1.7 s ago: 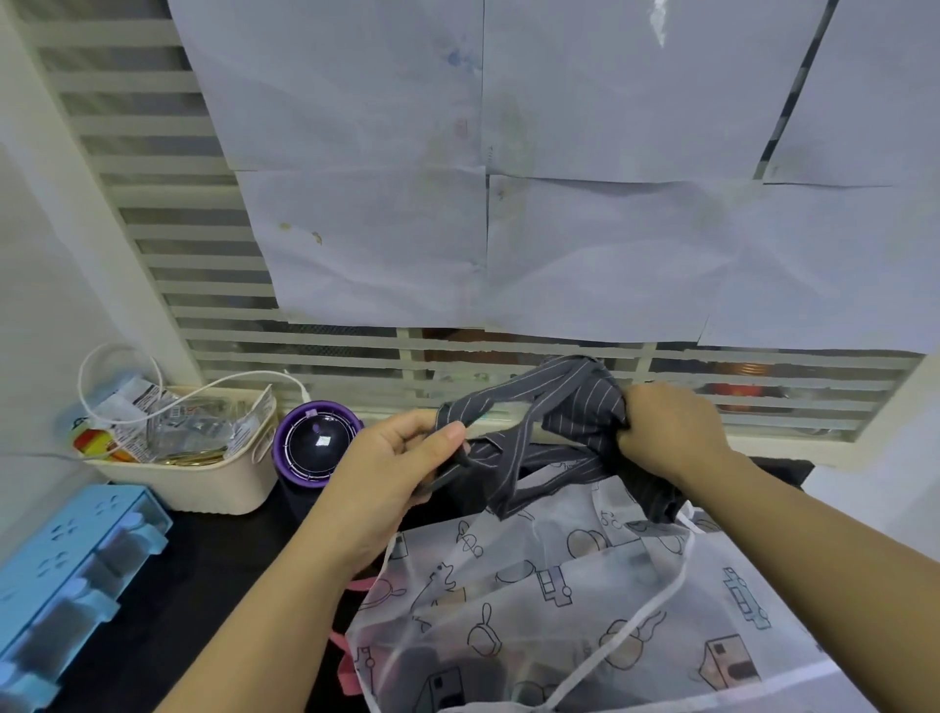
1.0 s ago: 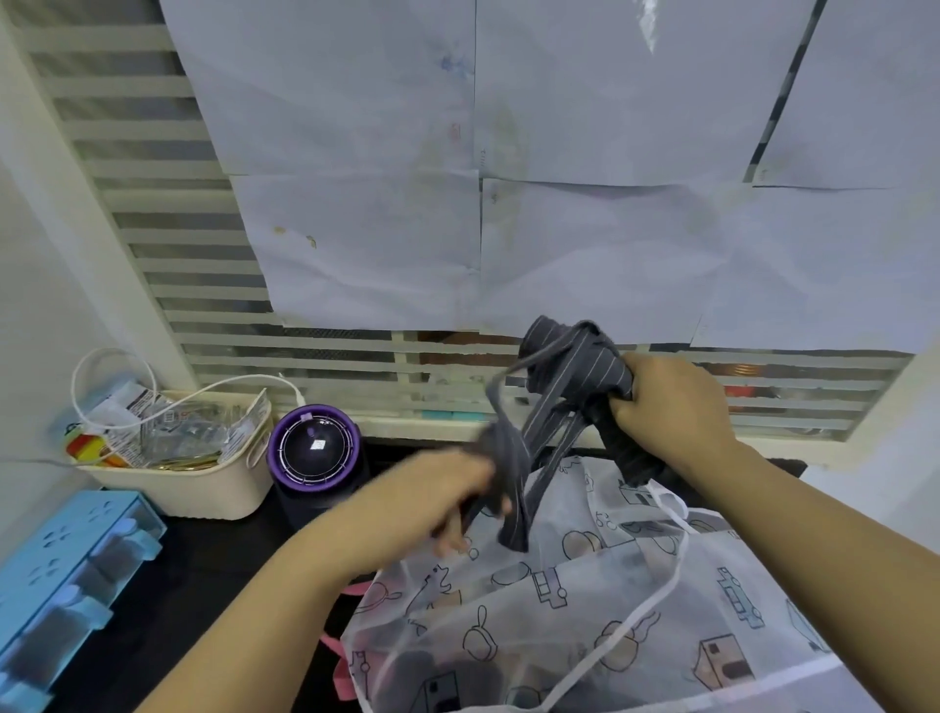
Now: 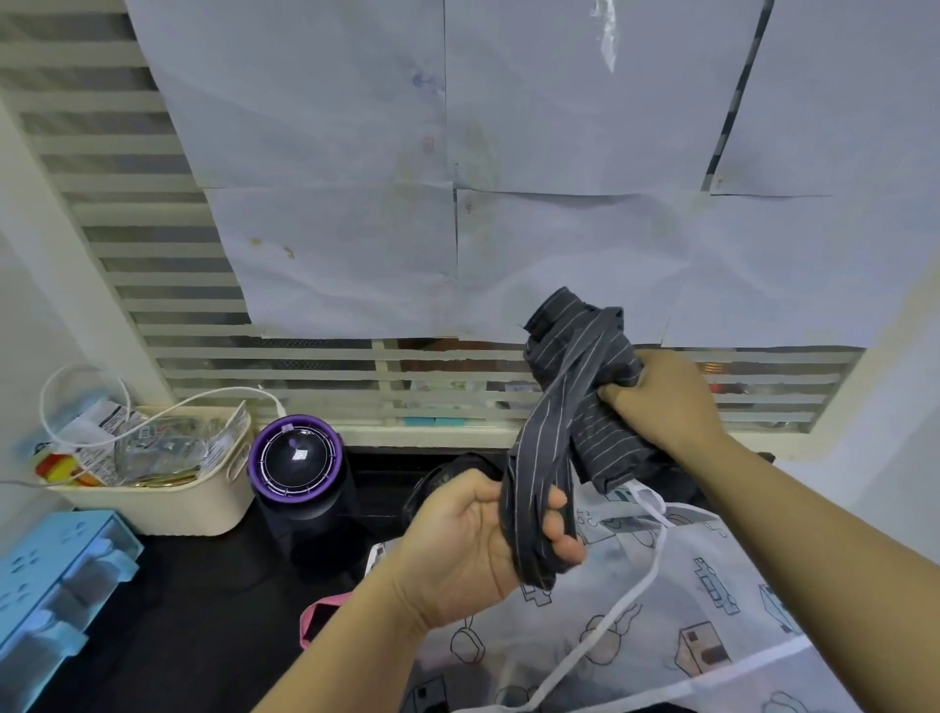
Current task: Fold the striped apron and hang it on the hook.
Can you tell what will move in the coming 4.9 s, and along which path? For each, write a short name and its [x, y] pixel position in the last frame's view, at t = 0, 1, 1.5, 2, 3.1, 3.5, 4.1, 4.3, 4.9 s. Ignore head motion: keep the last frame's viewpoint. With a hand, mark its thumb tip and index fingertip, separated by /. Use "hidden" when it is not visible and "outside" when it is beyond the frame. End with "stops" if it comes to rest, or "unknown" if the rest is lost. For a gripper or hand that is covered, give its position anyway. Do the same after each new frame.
dark gray striped apron: [590, 390] [542, 435] [547, 454] [552, 471] [549, 470] [548, 469] [539, 448] [561, 467] [564, 447]
left hand: [522, 488]/[574, 506] [461, 368]/[493, 373] unknown
right hand: [607, 384]/[616, 394] [551, 420]/[538, 406] unknown

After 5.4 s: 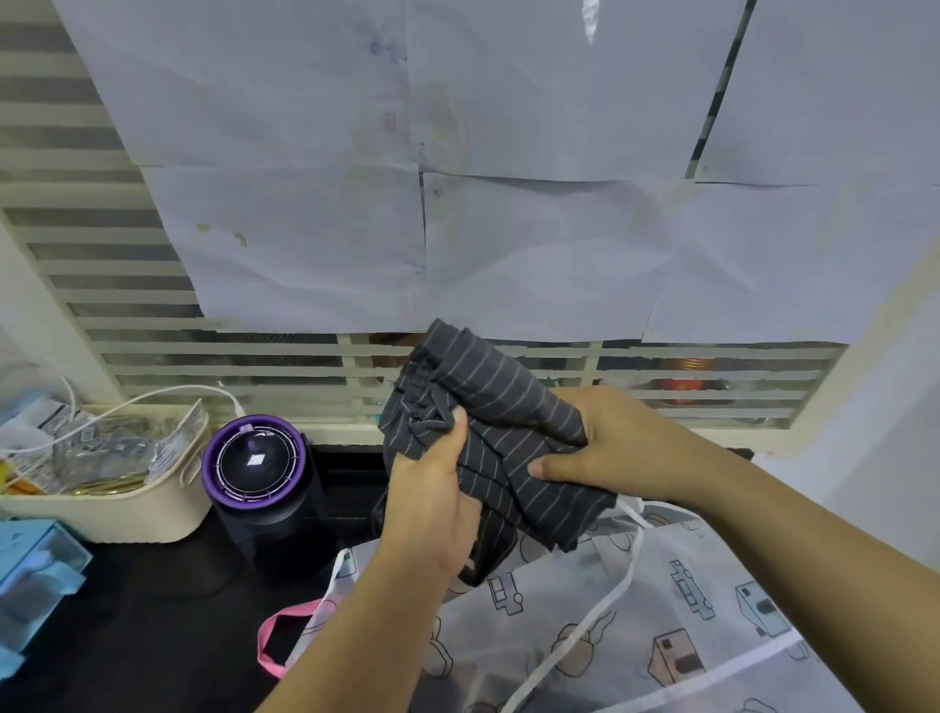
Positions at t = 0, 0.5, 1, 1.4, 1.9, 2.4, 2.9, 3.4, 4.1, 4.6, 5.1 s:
dark gray striped apron: [492, 438] [482, 460] [498, 458] [537, 467] [548, 451] [507, 500] [517, 480] [513, 567] [559, 471] [571, 408] [581, 400]
left hand: [471, 407]/[472, 392] [459, 408]/[499, 396] [477, 410]/[468, 396] [500, 411]/[473, 388] [499, 515]/[487, 522] [434, 402]/[415, 386] [405, 327]/[448, 317] [412, 351]/[414, 393] [399, 487]/[454, 455] [501, 425]/[488, 364] [463, 361]/[465, 404]
right hand: [519, 462]/[530, 446] [584, 509]/[506, 405] [464, 472]/[454, 395] [525, 497]/[521, 467] [585, 442]/[569, 417] [546, 507]/[534, 484] [529, 489]/[527, 484] [536, 560]/[513, 538] [580, 476]/[573, 442] [576, 412]/[573, 370] [583, 411]/[581, 366]

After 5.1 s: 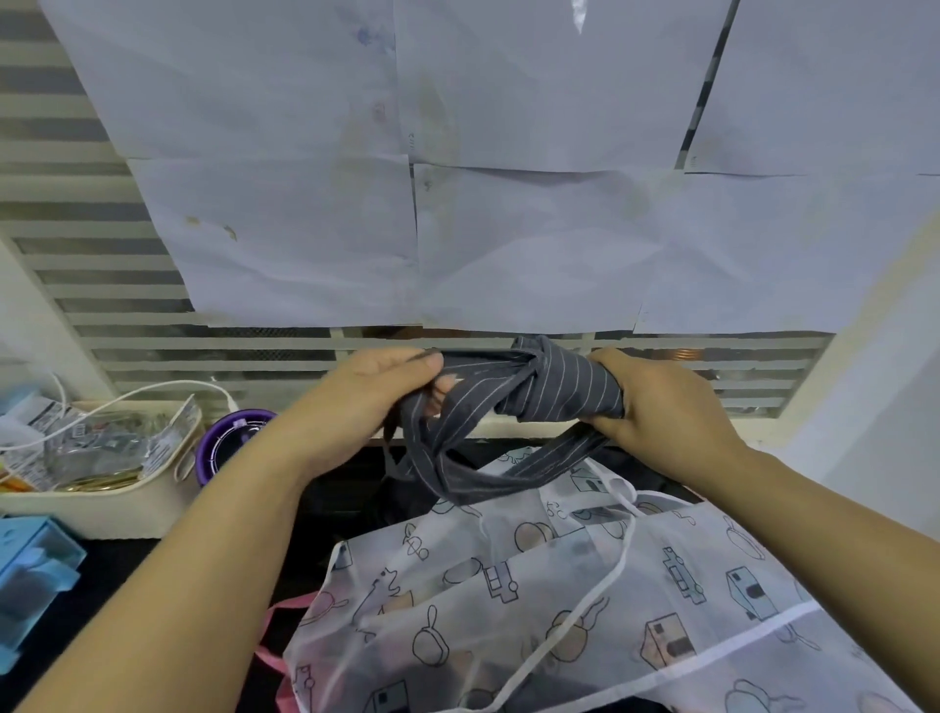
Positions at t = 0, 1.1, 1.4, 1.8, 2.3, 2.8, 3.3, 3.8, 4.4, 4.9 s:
dark gray striped apron: [573, 390] [627, 366] [642, 358] [625, 378] [601, 359] [589, 358] [577, 414] [530, 416] [513, 443] [542, 479]
left hand: [455, 352]/[457, 394] [424, 551]/[436, 559] [489, 508]/[499, 504] [444, 415]/[483, 404] [455, 446]/[464, 446] [509, 460]/[494, 472] [489, 412]/[558, 383] [451, 305]/[414, 266] [494, 386]/[563, 439] [513, 416]/[543, 452]
right hand: [575, 400]/[573, 356] [607, 379]/[620, 364] [617, 367]/[630, 354] [602, 384]/[617, 370] [573, 369]/[581, 341] [559, 367]/[567, 344] [583, 419]/[597, 396] [556, 432]/[556, 384] [556, 466]/[531, 409] [546, 485]/[549, 467]

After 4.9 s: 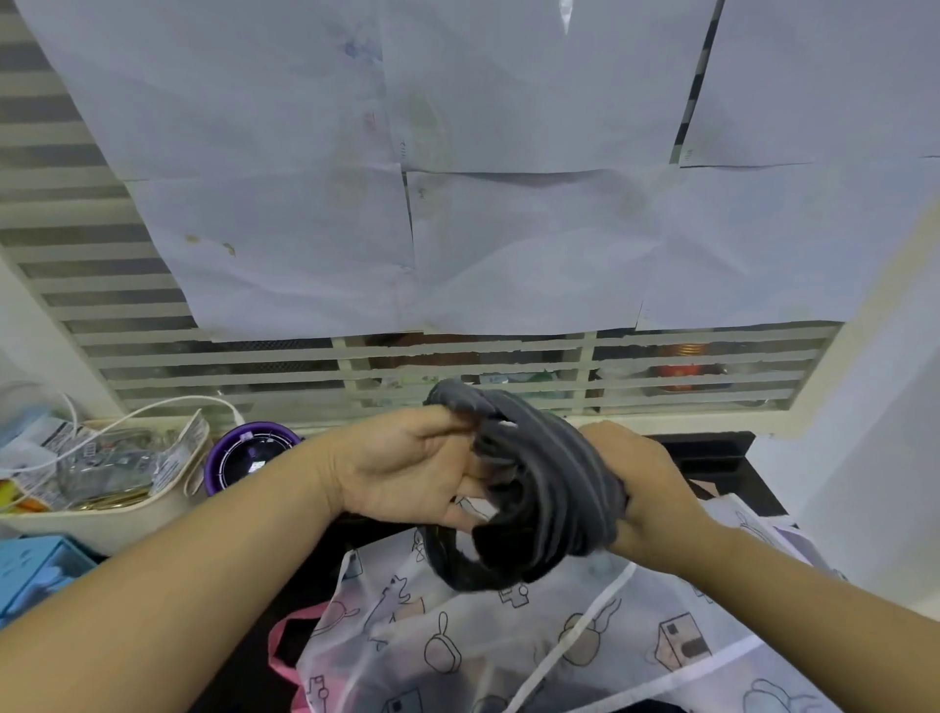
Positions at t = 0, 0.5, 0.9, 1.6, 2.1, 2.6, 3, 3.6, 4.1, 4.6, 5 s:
dark gray striped apron: [543, 485] [540, 479] [583, 450] [627, 446] [568, 467] [602, 527] [542, 549] [498, 454] [494, 454] [547, 459] [554, 458]
left hand: [511, 423]/[544, 457] [517, 458]/[541, 484] [441, 376]/[523, 437] [483, 402]/[487, 348] [534, 457]/[538, 466] [563, 547]/[573, 509] [536, 574]/[597, 523] [519, 469]/[530, 466] [521, 492]/[521, 468] [555, 530]/[574, 504] [562, 519]/[567, 513]
right hand: [548, 491]/[550, 473] [535, 515]/[570, 443] [545, 446]/[558, 406] [606, 449]/[608, 454] [539, 451]/[525, 382] [577, 507]/[548, 512] [558, 537]/[494, 505] [502, 483]/[494, 448] [523, 487]/[525, 498] [560, 479]/[573, 468] [552, 450]/[560, 465]

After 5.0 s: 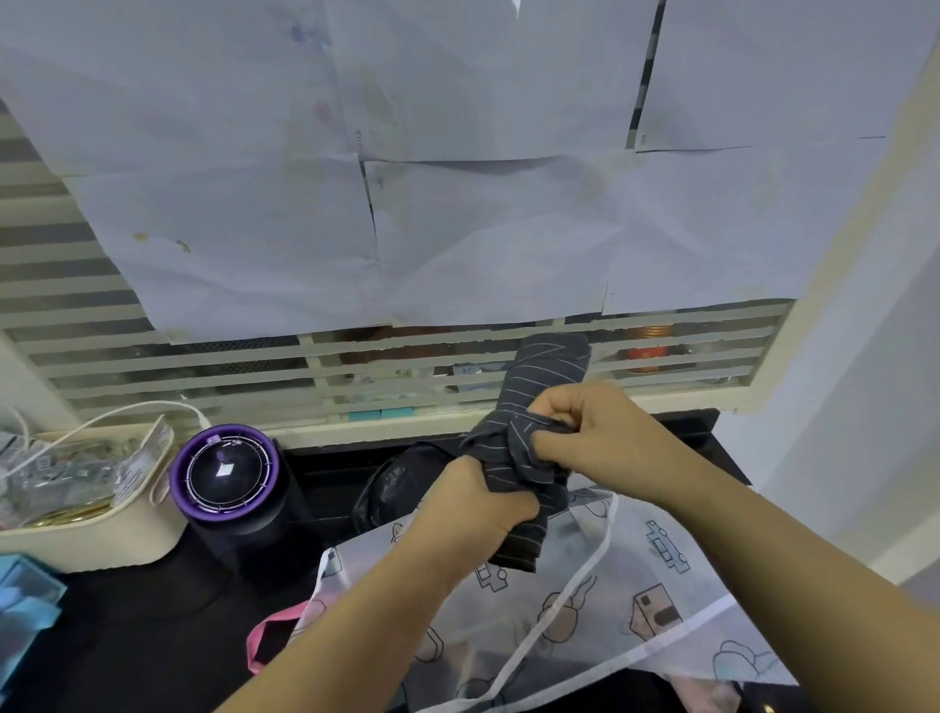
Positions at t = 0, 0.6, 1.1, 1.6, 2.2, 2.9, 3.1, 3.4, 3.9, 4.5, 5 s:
dark gray striped apron: [521, 441] [520, 407] [506, 447] [502, 409] [500, 445] outside outside hidden hidden hidden hidden
left hand: [532, 501]/[537, 494] [494, 469]/[486, 395] [488, 477]/[497, 408] [514, 423]/[520, 325] [537, 364]/[535, 381] unknown
right hand: [519, 433]/[527, 447] [544, 403]/[543, 410] [515, 372]/[539, 401] [526, 261]/[491, 275] [504, 215]/[466, 188] unknown

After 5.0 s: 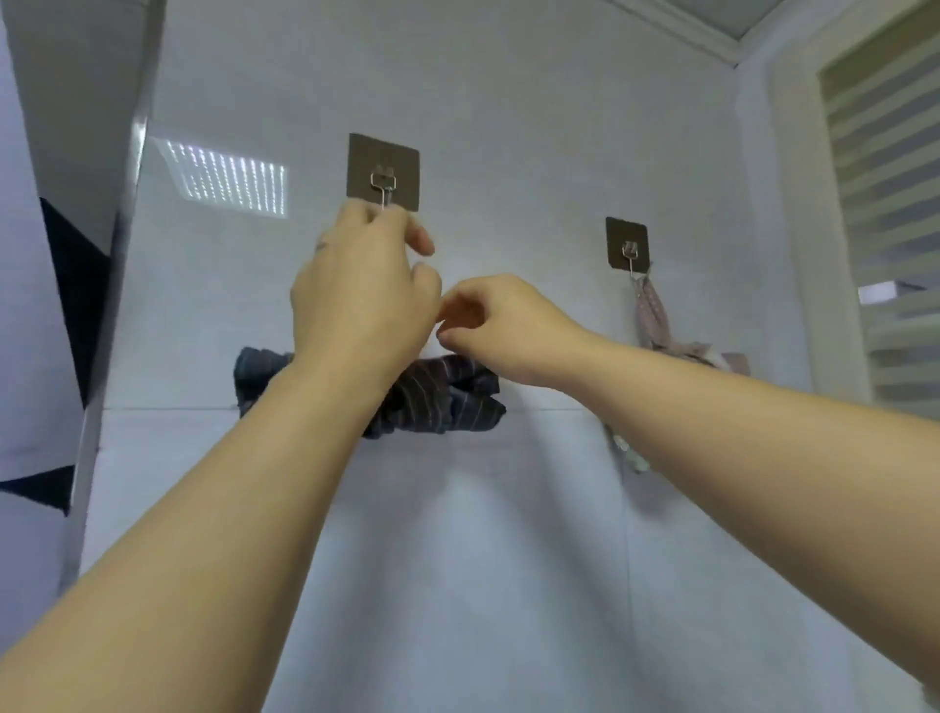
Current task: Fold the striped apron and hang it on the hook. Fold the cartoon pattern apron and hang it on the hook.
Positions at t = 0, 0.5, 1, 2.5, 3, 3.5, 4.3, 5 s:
left hand: [415, 258]/[426, 241] outside unknown
right hand: [446, 330]/[423, 321] outside unknown

